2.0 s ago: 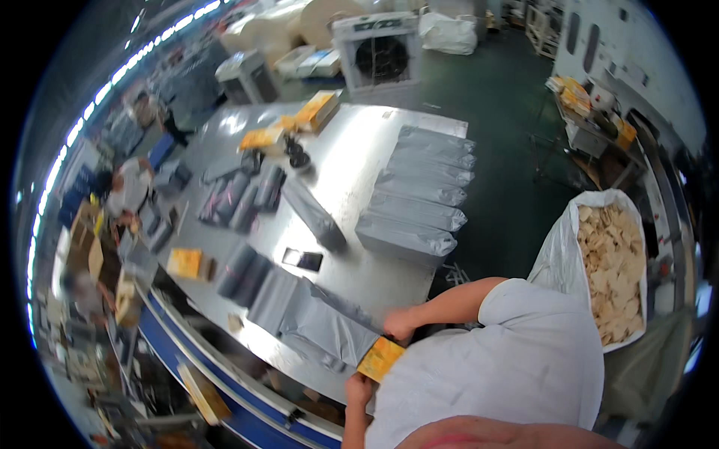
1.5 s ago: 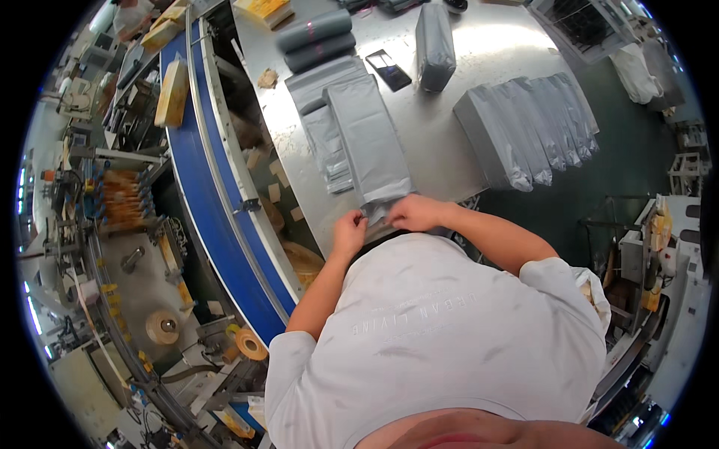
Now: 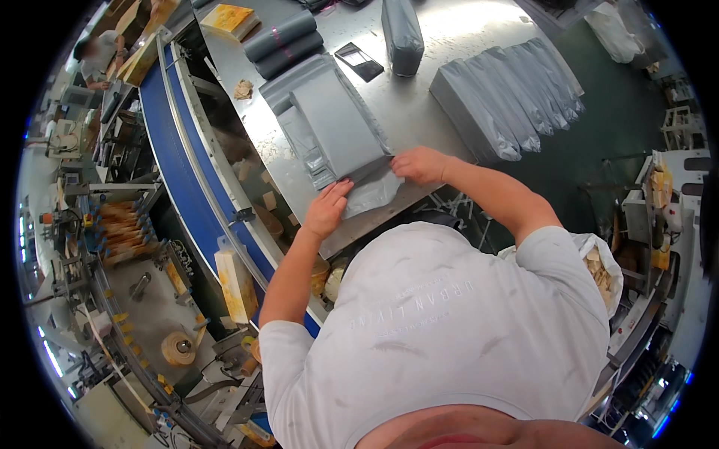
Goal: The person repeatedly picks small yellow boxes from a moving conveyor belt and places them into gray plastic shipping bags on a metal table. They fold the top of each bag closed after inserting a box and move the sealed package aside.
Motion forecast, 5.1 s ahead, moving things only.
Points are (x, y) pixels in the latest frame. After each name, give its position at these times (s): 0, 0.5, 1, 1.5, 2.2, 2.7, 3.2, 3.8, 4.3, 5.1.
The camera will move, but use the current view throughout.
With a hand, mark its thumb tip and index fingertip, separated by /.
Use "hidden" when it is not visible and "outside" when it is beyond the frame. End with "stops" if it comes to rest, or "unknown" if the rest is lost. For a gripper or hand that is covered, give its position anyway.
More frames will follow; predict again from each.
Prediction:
gray plastic shipping bag: (340, 130) (335, 115) (464, 111) (470, 115) (514, 100) stops
yellow floral box: hidden hidden hidden hidden (311, 382) (278, 354) (186, 286) (365, 162) (376, 153) (363, 165)
gray plastic shipping bag: hidden hidden (329, 129) (329, 129) (329, 129) (329, 129) (329, 129) (324, 114) (322, 106) (316, 110)
left hand: (344, 203)/(343, 200) (344, 167)/(328, 161) (398, 199)/(399, 187) (387, 199)/(386, 191) (307, 256)/(303, 254) (300, 341)/(281, 342) (226, 263)/(191, 259) (320, 145)/(296, 137) (340, 137)/(315, 127) (313, 149)/(287, 141)
right hand: (403, 172)/(398, 172) (369, 144)/(373, 130) (455, 176)/(452, 149) (437, 139)/(447, 115) (461, 131)/(463, 116) (440, 164)/(438, 142) (393, 173)/(385, 158) (366, 145)/(357, 135) (367, 140)/(344, 124) (356, 128)/(351, 108)

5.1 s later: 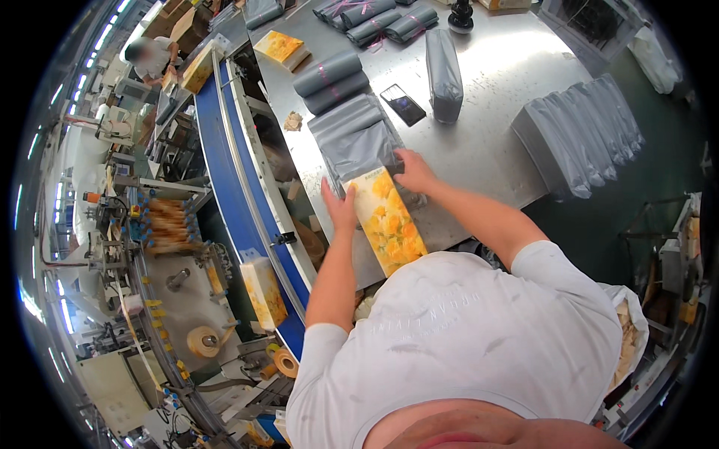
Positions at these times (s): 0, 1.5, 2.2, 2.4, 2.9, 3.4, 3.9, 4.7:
gray plastic shipping bag: (362, 150) (374, 179) (379, 186) (372, 185) (370, 171) (369, 172) (520, 154) (532, 160)
left hand: (355, 189)/(332, 178) (382, 257)/(381, 257) (380, 266)/(378, 256) (373, 259)/(379, 250) (365, 232)/(362, 232) (394, 224)/(377, 208) (407, 261)/(408, 251) (319, 301)/(308, 297)
right hand: (397, 172)/(394, 153) (396, 255)/(394, 246) (496, 277)/(497, 274) (478, 243)/(468, 234) (418, 202)/(421, 201) (400, 193)/(408, 174) (539, 194)/(545, 180) (443, 227)/(437, 203)

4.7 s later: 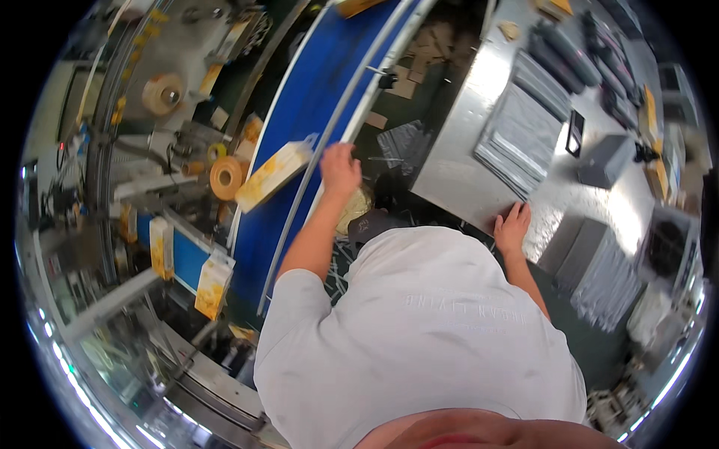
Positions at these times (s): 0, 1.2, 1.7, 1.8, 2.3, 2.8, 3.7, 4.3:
yellow floral box: (273, 176) (493, 182) (503, 188) (491, 186) (494, 178) hidden hidden hidden
gray plastic shipping bag: (522, 135) (531, 118) (539, 114) (529, 114) (527, 120) (502, 161) (516, 154) (519, 141)
left hand: (353, 161)/(348, 147) (504, 131)/(490, 100) (515, 147)/(522, 132) (507, 133)/(495, 120) (493, 130)/(490, 121) (445, 197)/(440, 192) (446, 198)/(455, 190) (466, 175)/(466, 173)
right hand: (502, 218)/(520, 201) (524, 171)/(532, 157) (534, 164)/(538, 137) (529, 174)/(532, 150) (528, 165)/(524, 165) (497, 229)/(493, 233) (484, 288)/(486, 284) (516, 208)/(513, 203)

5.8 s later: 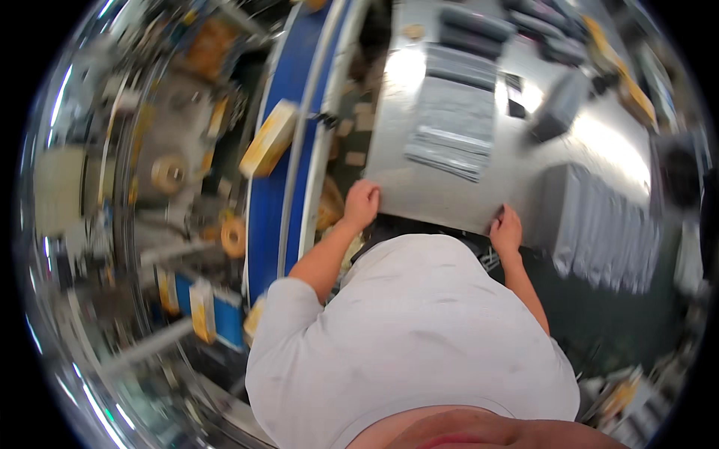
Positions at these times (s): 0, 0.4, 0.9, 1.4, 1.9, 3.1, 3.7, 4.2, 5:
yellow floral box: (255, 318) (246, 291) (250, 210) (441, 163) (449, 173) (415, 221) hidden hidden hidden
gray plastic shipping bag: (454, 119) (454, 119) (454, 119) (454, 119) (452, 101) (441, 163) (454, 138) stops
left hand: (373, 195)/(373, 191) (280, 265)/(263, 256) (265, 214)/(241, 200) (426, 132)/(409, 101) (427, 127)/(428, 105) (405, 210)/(403, 208) (410, 210)/(409, 208) (419, 207)/(420, 205) (413, 208)/(413, 207)
right hand: (496, 219)/(504, 202) (501, 214)/(507, 200) (480, 217)/(487, 201) (445, 176)/(456, 151) (469, 146)/(467, 126) (455, 230)/(454, 230) (417, 209)/(417, 194) (423, 208)/(422, 200) (431, 204)/(432, 203)

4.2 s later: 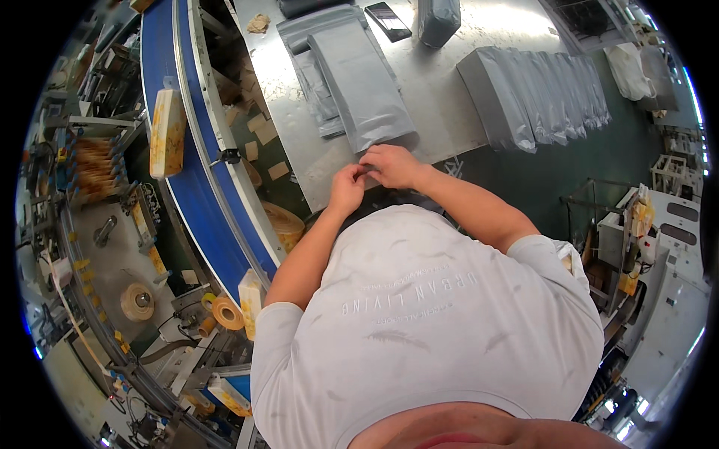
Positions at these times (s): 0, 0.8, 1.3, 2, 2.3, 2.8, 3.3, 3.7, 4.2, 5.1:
gray plastic shipping bag: (362, 88) (362, 91) (362, 85) (347, 70) (353, 64) (489, 97) (476, 105) stops
yellow floral box: hidden hidden hidden hidden hidden hidden (252, 327) (245, 297) (220, 161) (367, 134)
gray plastic shipping bag: hidden hidden hidden hidden hidden (348, 75) (348, 75) (348, 75) (348, 75) (333, 55)
left hand: (364, 173)/(364, 171) (360, 178)/(359, 176) (350, 167)/(360, 157) (328, 118)/(326, 126) (362, 121)/(343, 109) (403, 172)/(404, 160) (283, 206)/(277, 201) (261, 300)/(240, 296) (237, 169)/(204, 155) (332, 101)/(325, 75)
right hand: (370, 173)/(364, 165) (374, 164)/(374, 162) (453, 163)/(441, 150) (391, 97)/(396, 100) (377, 100)/(382, 91) (478, 150)/(485, 130) (434, 138)/(440, 115) (437, 136)/(440, 114) (399, 126)/(399, 107) (380, 85)/(361, 70)

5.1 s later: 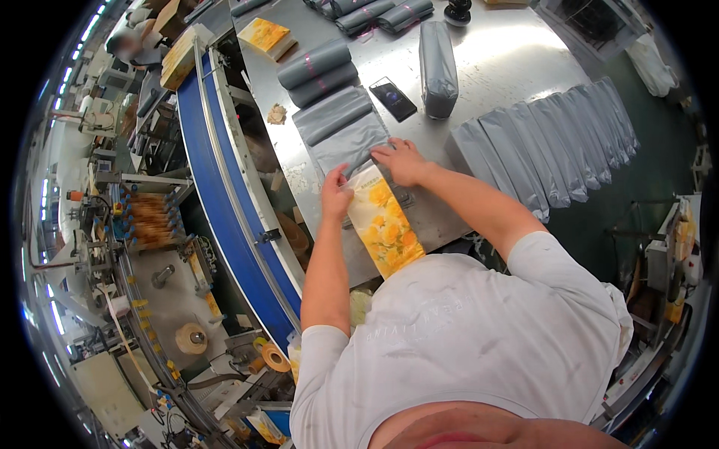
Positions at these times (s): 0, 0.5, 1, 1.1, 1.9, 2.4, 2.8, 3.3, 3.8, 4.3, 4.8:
gray plastic shipping bag: (348, 144) (357, 149) (387, 196) (383, 201) (369, 178) (367, 181) (373, 185) (363, 176) stops
left hand: (353, 190)/(344, 164) (359, 190)/(354, 186) (373, 253)/(371, 250) (377, 264)/(375, 262) (372, 256)/(373, 255) (382, 252)/(384, 250) (375, 267)/(374, 264) (370, 249)/(373, 241) (364, 253)/(363, 250) stops
right hand: (395, 168)/(377, 154) (400, 163)/(395, 158) (433, 243)/(436, 242) (432, 249)/(434, 248) (384, 263)/(384, 260) (393, 259)/(395, 247) (495, 286)/(496, 282) (431, 222)/(420, 216) (458, 254)/(459, 250) (445, 231)/(436, 221) (453, 234)/(450, 225)

